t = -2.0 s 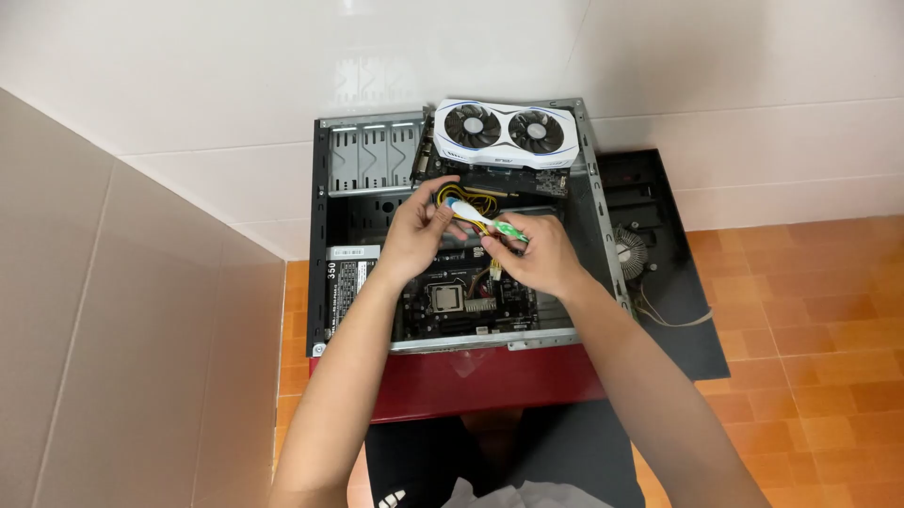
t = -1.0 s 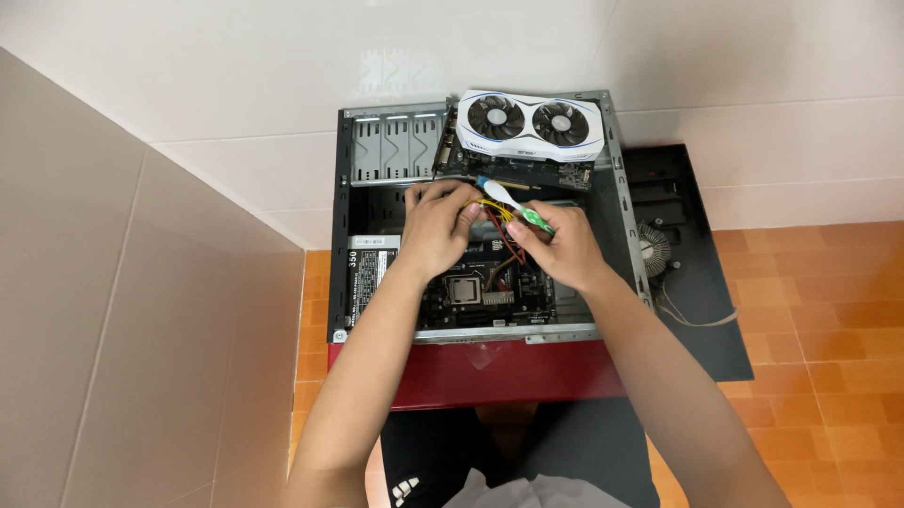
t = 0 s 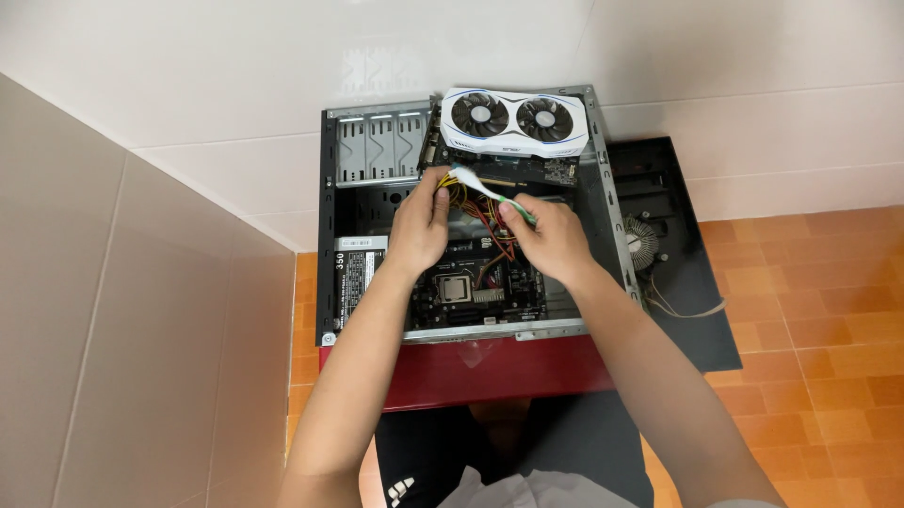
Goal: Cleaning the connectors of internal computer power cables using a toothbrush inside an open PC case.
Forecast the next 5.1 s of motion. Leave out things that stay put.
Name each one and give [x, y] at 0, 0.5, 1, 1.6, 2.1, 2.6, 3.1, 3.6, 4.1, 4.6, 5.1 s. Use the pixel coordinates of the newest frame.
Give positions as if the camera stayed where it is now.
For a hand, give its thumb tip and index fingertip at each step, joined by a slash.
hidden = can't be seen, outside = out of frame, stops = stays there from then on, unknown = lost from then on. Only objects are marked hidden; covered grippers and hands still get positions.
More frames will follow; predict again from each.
left hand: [439, 186]/[457, 177] [455, 186]/[458, 177] [446, 186]/[457, 187] [442, 184]/[458, 198] [442, 184]/[456, 202] [442, 185]/[455, 202] [444, 186]/[455, 202] [450, 185]/[450, 191] [438, 182]/[443, 170] [432, 186]/[443, 188] [433, 186]/[444, 189]

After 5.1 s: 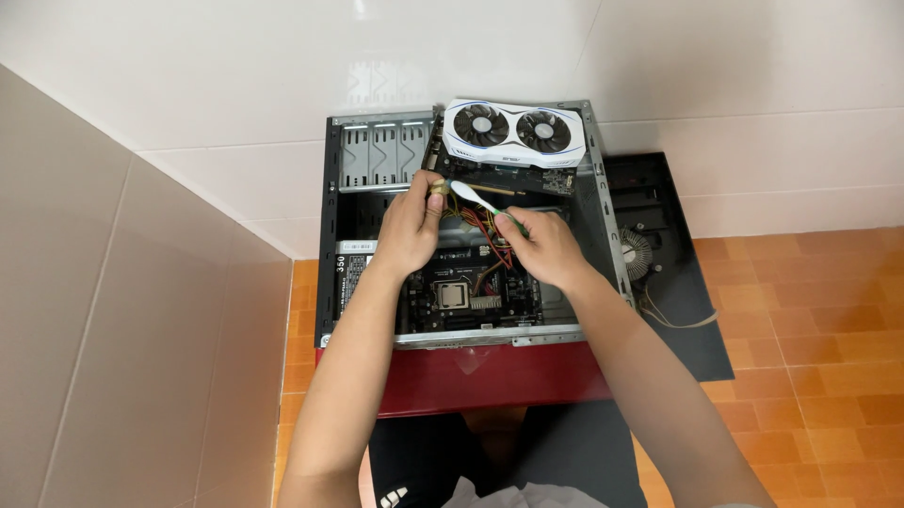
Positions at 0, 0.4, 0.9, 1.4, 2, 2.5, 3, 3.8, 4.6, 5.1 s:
left hand: [435, 192]/[445, 196] [435, 193]/[444, 194] [437, 193]/[449, 194] [432, 192]/[446, 194] [433, 191]/[450, 200] [440, 195]/[447, 191] [456, 203]/[452, 199] [452, 208]/[463, 204] [452, 203]/[438, 187] [456, 203]/[443, 186]

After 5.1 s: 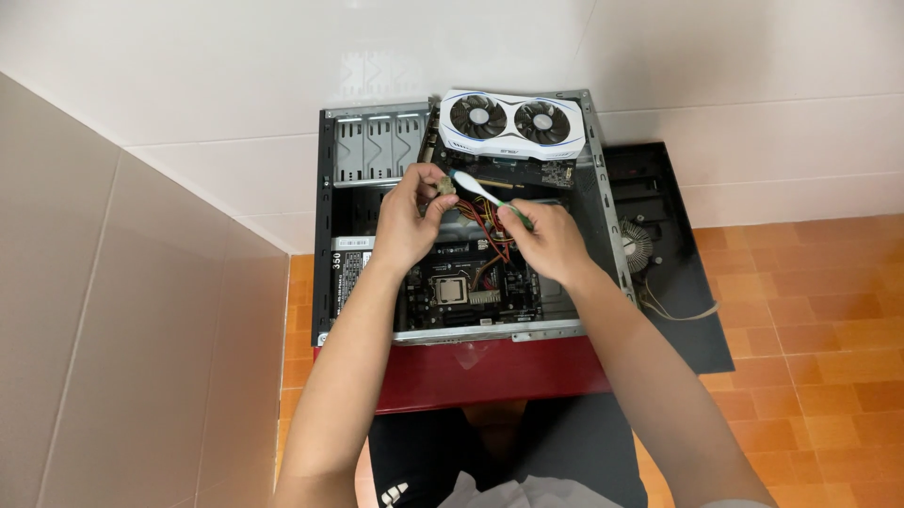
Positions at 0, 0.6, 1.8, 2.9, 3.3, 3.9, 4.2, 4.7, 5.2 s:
power cable bundle with connectors: [466, 209] [469, 210] [470, 210] [472, 210] [480, 224] [487, 220] [477, 215] stops
left hand: [455, 197]/[440, 180] [456, 198]/[440, 181] [459, 199]/[444, 180] [460, 197]/[447, 169] [483, 232]/[475, 215] [478, 229]/[477, 221] [461, 202]/[464, 209] [443, 192]/[452, 210] [456, 195]/[467, 203]

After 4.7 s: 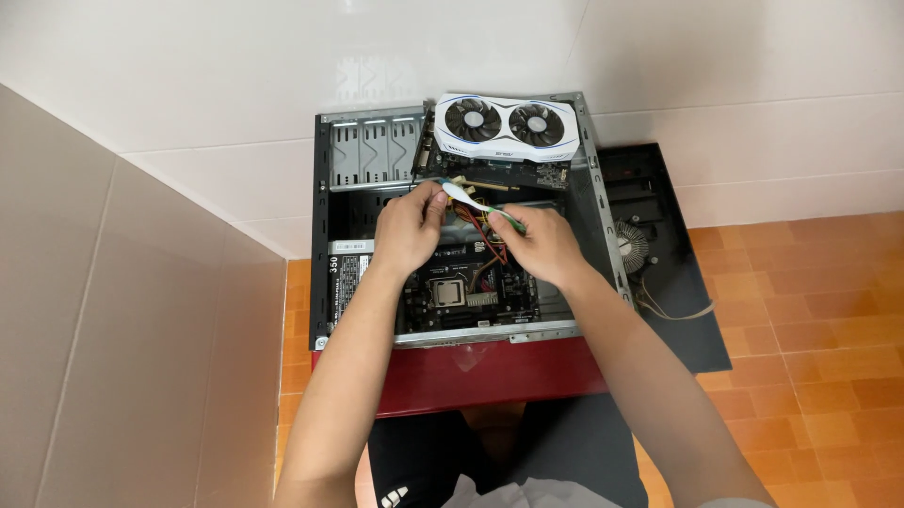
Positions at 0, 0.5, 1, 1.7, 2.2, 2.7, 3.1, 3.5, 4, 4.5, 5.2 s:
left hand: [438, 195]/[447, 212] [452, 198]/[462, 206] [463, 202]/[460, 207] [445, 190]/[444, 181] [444, 193]/[446, 188] [453, 201]/[452, 192] stops

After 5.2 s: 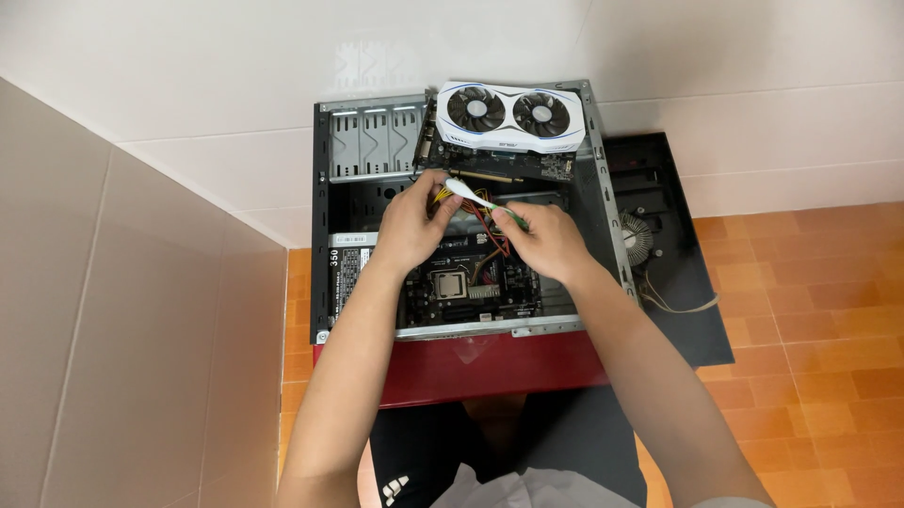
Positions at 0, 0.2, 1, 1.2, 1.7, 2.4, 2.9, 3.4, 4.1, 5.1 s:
left hand: [459, 197]/[450, 187] [462, 201]/[449, 193] [457, 199]/[449, 191] [452, 192]/[451, 187] [444, 188]/[452, 186] stops

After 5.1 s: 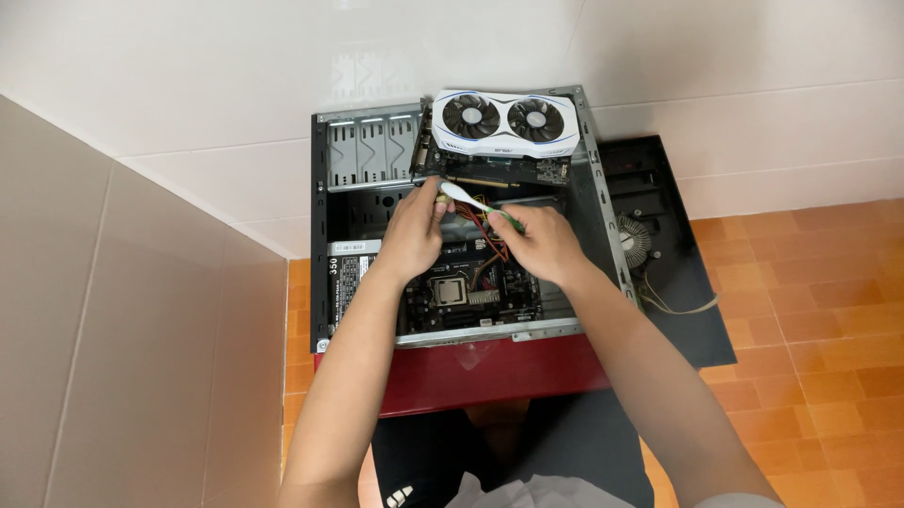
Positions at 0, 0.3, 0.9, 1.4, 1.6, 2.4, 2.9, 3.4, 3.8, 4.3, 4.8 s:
white and green toothbrush: [482, 206] [487, 198] [487, 199] [488, 199] [487, 198] [488, 200] [487, 199] [477, 217] [480, 209] [521, 171] [506, 185]
power cable bundle with connectors: [465, 213] [467, 211] [465, 210] [466, 209] [466, 209] [465, 210] [467, 213] [469, 229] [472, 227] [492, 213] [481, 208]
left hand: [440, 199]/[454, 201] [439, 200]/[452, 201] [437, 200]/[453, 198] [438, 199]/[454, 200] [438, 199]/[453, 199] [436, 194]/[455, 194] [445, 203]/[464, 208] [470, 229]/[474, 224] [489, 241]/[482, 222] [474, 213]/[473, 205] [454, 198]/[457, 211]
right hand: [493, 214]/[516, 245] [496, 209]/[520, 242] [496, 211]/[520, 241] [496, 209]/[520, 240] [497, 210]/[521, 240] [498, 207]/[521, 241] [497, 210]/[515, 239] [478, 236]/[501, 250] [486, 227]/[506, 249] [518, 200]/[510, 222] [504, 201]/[514, 231]

